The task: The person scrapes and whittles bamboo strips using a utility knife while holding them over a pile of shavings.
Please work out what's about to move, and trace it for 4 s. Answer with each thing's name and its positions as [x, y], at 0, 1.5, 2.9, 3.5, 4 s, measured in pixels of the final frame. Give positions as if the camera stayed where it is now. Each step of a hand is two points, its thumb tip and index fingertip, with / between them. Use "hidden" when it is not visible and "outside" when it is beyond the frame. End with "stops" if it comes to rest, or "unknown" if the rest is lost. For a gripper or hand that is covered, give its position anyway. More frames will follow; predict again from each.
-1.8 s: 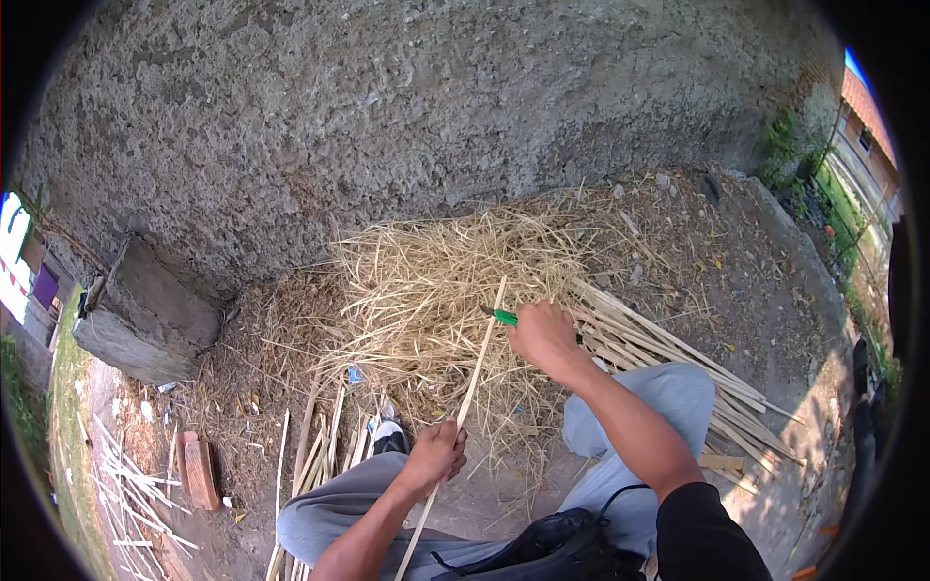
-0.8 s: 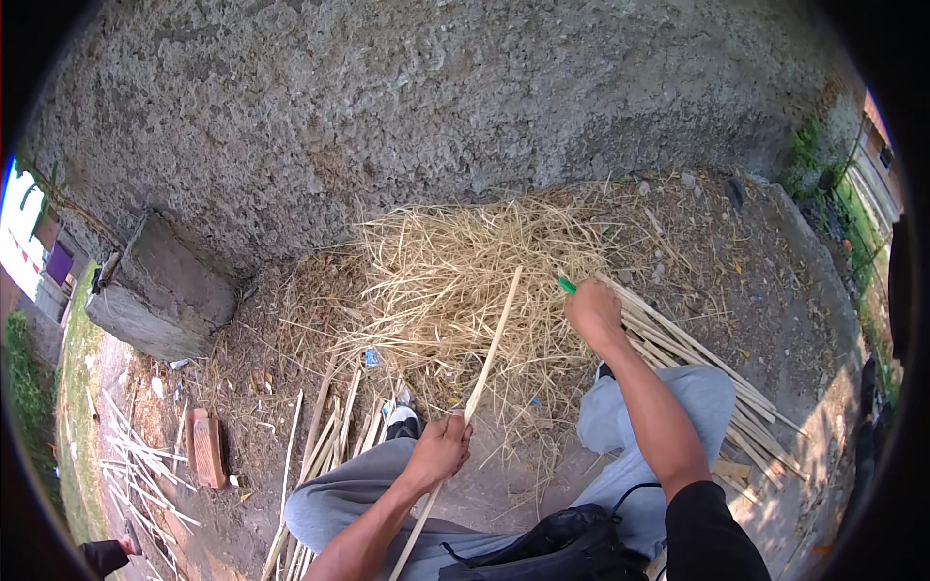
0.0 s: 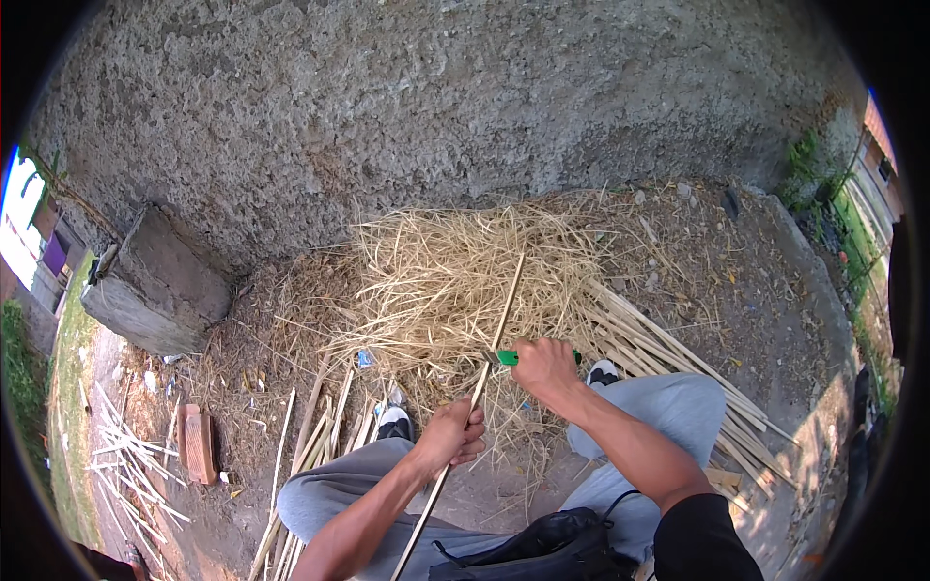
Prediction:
long bamboo strip: [471, 414] [481, 432] [478, 437] [464, 420] [466, 415]
green utility knife: [529, 357] [558, 326] [569, 320] [546, 347] [543, 350]
left hand: [471, 397]/[473, 424] [476, 418]/[481, 448] [476, 430]/[473, 457] [464, 403]/[470, 428] [467, 392]/[484, 411]
right hand: [524, 355]/[525, 357] [556, 325]/[555, 329] [566, 318]/[566, 323] [524, 347]/[536, 353] [513, 346]/[533, 356]

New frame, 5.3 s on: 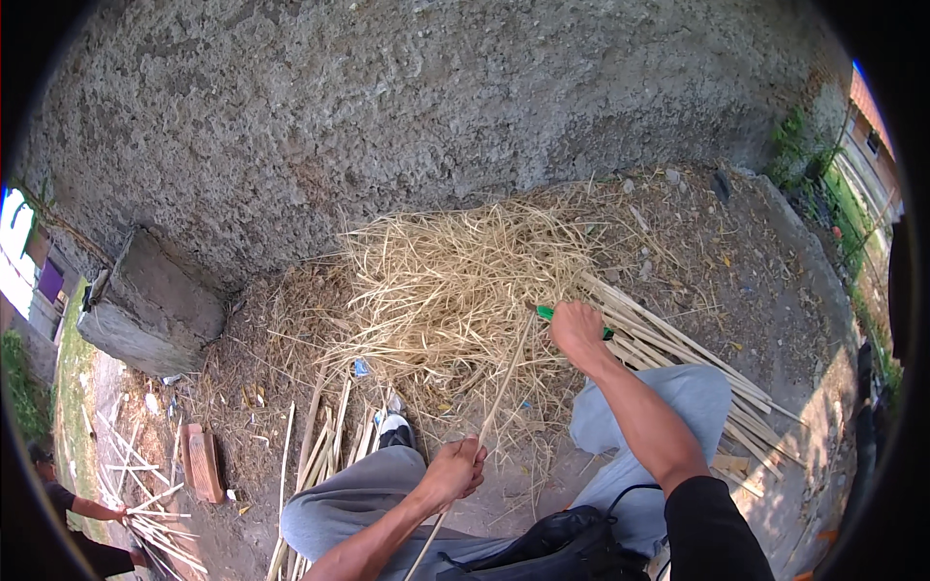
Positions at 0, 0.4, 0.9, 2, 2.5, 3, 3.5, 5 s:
long bamboo strip: [478, 444] [479, 443] [459, 431] [463, 429] [454, 419] [461, 419] [462, 419] [469, 422]
green utility knife: [568, 321] [591, 329] [561, 324] [548, 319] [542, 375] [519, 375] [514, 367] [530, 347]
left hand: [477, 437]/[479, 462] [468, 438]/[469, 464] [466, 411]/[472, 438] [465, 421]/[467, 444] [470, 417]/[462, 421] [478, 411]/[471, 414] [477, 413]/[470, 416] [484, 428]/[459, 382]
right hand: [559, 320]/[560, 323] [572, 331]/[572, 332] [550, 330]/[560, 327] [536, 320]/[543, 329] [521, 381]/[543, 383] [509, 378]/[519, 379] [498, 374]/[509, 377] [496, 340]/[497, 342]

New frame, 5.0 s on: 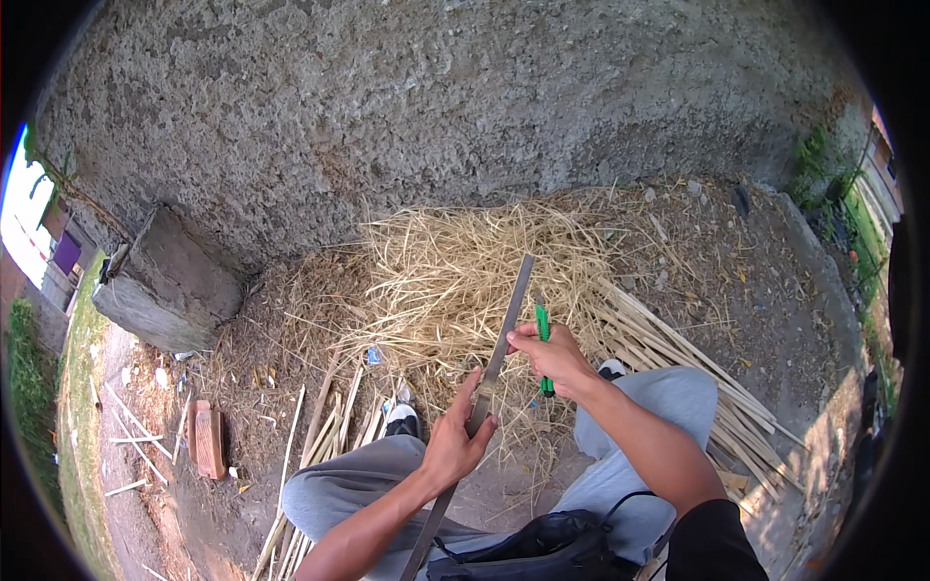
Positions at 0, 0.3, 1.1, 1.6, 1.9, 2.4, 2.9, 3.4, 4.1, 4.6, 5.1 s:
green utility knife: [543, 344] [543, 344] [544, 343] [544, 343] [545, 343] [543, 344] [543, 343] [543, 341] [552, 338] [527, 353] [513, 374]
left hand: [493, 421]/[471, 375] [494, 423]/[478, 373] [494, 420]/[477, 400] [493, 421]/[478, 414] [494, 423]/[478, 414] [496, 421]/[477, 413] [498, 427]/[472, 437] [490, 420]/[478, 434] [480, 405]/[503, 420] [484, 410]/[484, 428] [485, 416]/[466, 427]
right hand: [511, 335]/[512, 338] [509, 336]/[510, 338] [509, 335]/[510, 338] [509, 336]/[509, 340] [511, 335]/[512, 340] [508, 336]/[512, 340] [507, 335]/[513, 341] [508, 332]/[510, 337] [515, 328]/[517, 324] [516, 351]/[528, 353] [498, 378]/[510, 372]

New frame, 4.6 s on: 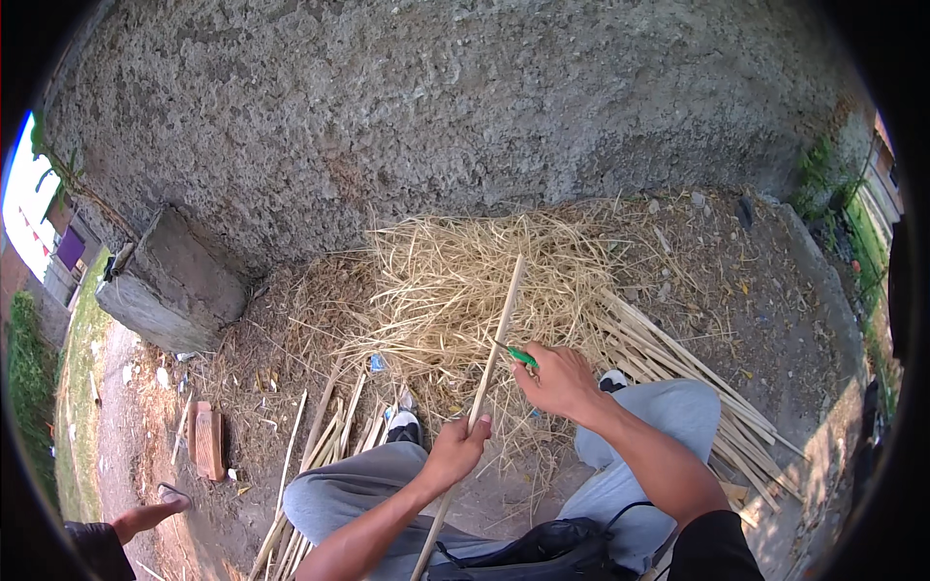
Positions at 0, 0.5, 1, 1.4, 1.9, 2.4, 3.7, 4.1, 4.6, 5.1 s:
long bamboo strip: [475, 414] [476, 416] [488, 436] [480, 428] [474, 425] [480, 424] [470, 426] [479, 442] [464, 427] [478, 438]
green utility knife: [532, 363] [517, 383] [554, 348] [529, 372] [543, 365] [535, 375] [538, 356] [568, 342] [531, 358] [554, 350]
left hand: [488, 418]/[488, 436] [489, 424]/[470, 435] [489, 455]/[478, 455] [480, 447]/[469, 447] [473, 453]/[463, 451] [478, 449]/[469, 448] [465, 460]/[457, 458] [468, 487]/[455, 486] [455, 465]/[445, 462] [465, 482]/[453, 481]
right hand: [521, 360]/[533, 363] [503, 387]/[515, 382] [545, 350]/[549, 353] [529, 368]/[534, 369] [544, 360]/[550, 364] [533, 369]/[537, 373] [532, 358]/[536, 359] [569, 337]/[569, 342] [529, 357]/[532, 359] [551, 348]/[553, 355]

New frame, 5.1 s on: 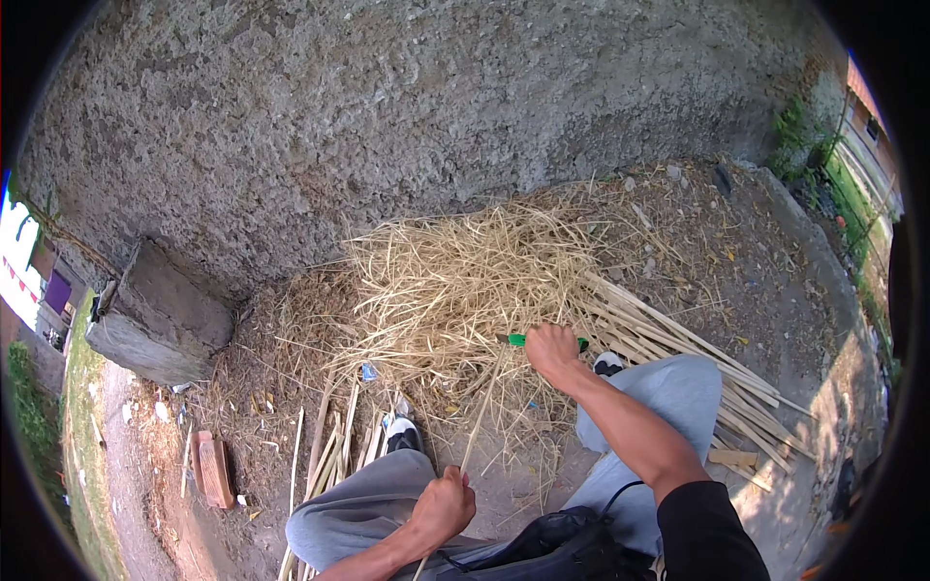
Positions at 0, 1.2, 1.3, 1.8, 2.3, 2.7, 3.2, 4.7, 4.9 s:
long bamboo strip: [472, 439] [475, 438] [472, 439] [465, 433] [469, 441] [472, 445] [437, 436] [469, 429] [468, 429]
green utility knife: [539, 341] [539, 344] [535, 344] [523, 354] [530, 354] [539, 353] [537, 322] [546, 333] [543, 333]
left hand: [465, 484]/[453, 485] [468, 490]/[457, 490] [468, 486]/[456, 487] [463, 480]/[452, 482] [466, 489]/[453, 491] [472, 498]/[461, 495] [441, 474]/[433, 475] [472, 463]/[467, 464] [473, 464]/[468, 460]
right hand: [535, 340]/[538, 346] [537, 342]/[537, 344] [534, 345]/[534, 347] [525, 354]/[528, 360] [526, 355]/[529, 359] [543, 348]/[544, 350] [530, 326]/[538, 331] [508, 323]/[512, 326] [505, 323]/[511, 327]

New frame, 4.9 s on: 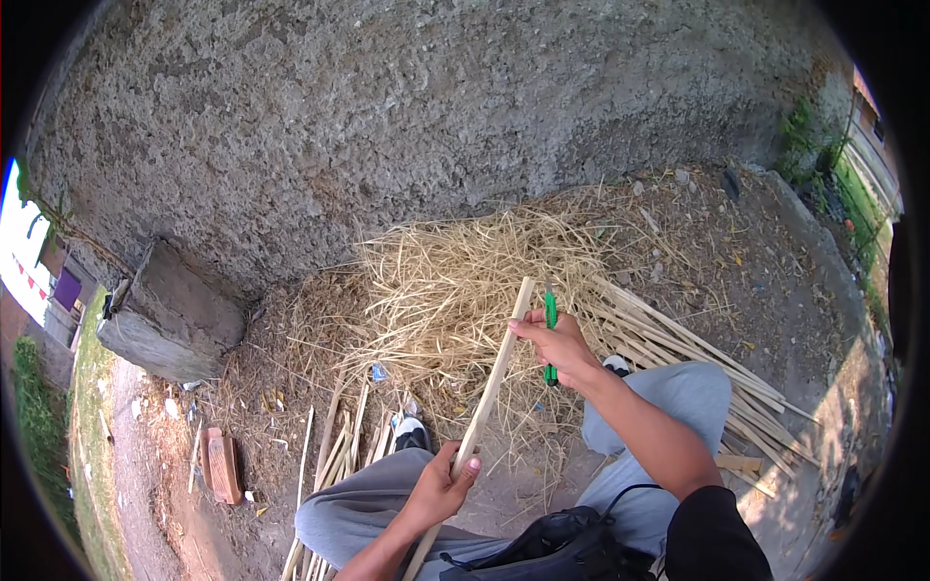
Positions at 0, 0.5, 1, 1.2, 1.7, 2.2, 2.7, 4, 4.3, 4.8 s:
long bamboo strip: [475, 427] [470, 437] [455, 401] [455, 403] [267, 385] [293, 239] [454, 194] [455, 234] [450, 237] [520, 271]
green utility knife: [551, 334] [536, 315] [512, 324] [529, 303] [509, 368] [522, 346] [522, 376] [510, 374] [503, 375] [531, 412]
left hand: [480, 461]/[474, 457] [474, 453]/[482, 453] [456, 392]/[479, 405] [457, 387]/[473, 405] [404, 375]/[389, 385] [419, 364]/[401, 345] [512, 406]/[519, 407] [490, 433]/[475, 451] [490, 435]/[475, 451] [501, 485]/[481, 493]
right hand: [514, 324]/[520, 328] [530, 320]/[534, 307] [502, 328]/[505, 318] [514, 317]/[522, 295] [499, 377]/[492, 358] [485, 366]/[494, 349] [496, 372]/[495, 366] [509, 377]/[512, 375] [505, 379]/[509, 376] [524, 414]/[518, 407]

